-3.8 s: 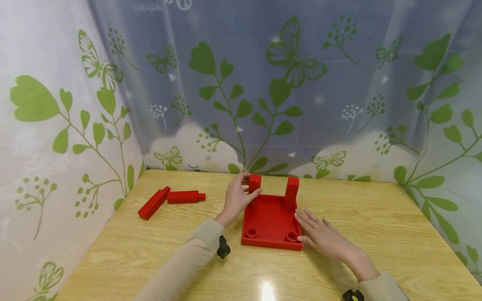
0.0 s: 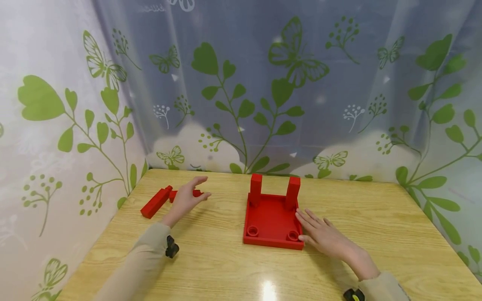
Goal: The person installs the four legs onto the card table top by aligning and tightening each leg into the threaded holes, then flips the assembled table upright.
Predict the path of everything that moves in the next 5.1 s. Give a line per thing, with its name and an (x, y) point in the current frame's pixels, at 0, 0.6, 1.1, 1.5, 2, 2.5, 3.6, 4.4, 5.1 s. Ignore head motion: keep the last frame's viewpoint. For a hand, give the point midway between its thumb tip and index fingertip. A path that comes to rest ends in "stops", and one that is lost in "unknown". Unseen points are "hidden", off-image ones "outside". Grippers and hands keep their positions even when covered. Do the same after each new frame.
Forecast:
red table leg: (188, 196) (188, 196) (189, 198) (189, 198) (186, 189) (198, 189) (263, 195) (296, 218) (298, 222)
left hand: (211, 184) (190, 190) (189, 195) (187, 197) (190, 183) (201, 177) (268, 184) (299, 204) (304, 210)

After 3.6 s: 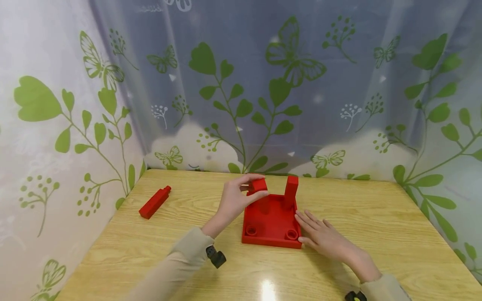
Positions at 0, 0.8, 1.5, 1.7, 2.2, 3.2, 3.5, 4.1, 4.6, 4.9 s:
red table leg: (261, 195) (293, 217) (296, 221) stops
left hand: (266, 184) (297, 203) (302, 209) (303, 210) (301, 207) (296, 206) (299, 208) stops

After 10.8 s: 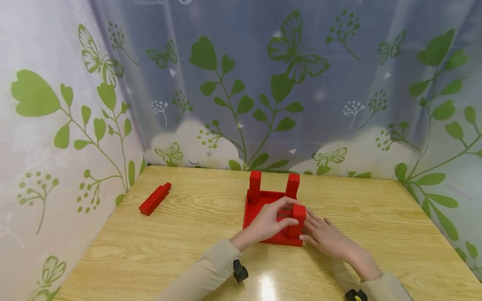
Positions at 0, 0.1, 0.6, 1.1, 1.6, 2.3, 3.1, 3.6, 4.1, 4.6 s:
red table leg: (155, 199) (155, 199) (155, 199) (155, 199) (155, 199) (155, 198) (154, 198) (154, 195) (164, 186) (180, 190)
left hand: (297, 210) (297, 210) (296, 210) (278, 205) (230, 190) (180, 188) (158, 199) (156, 196) (165, 182) (185, 178)

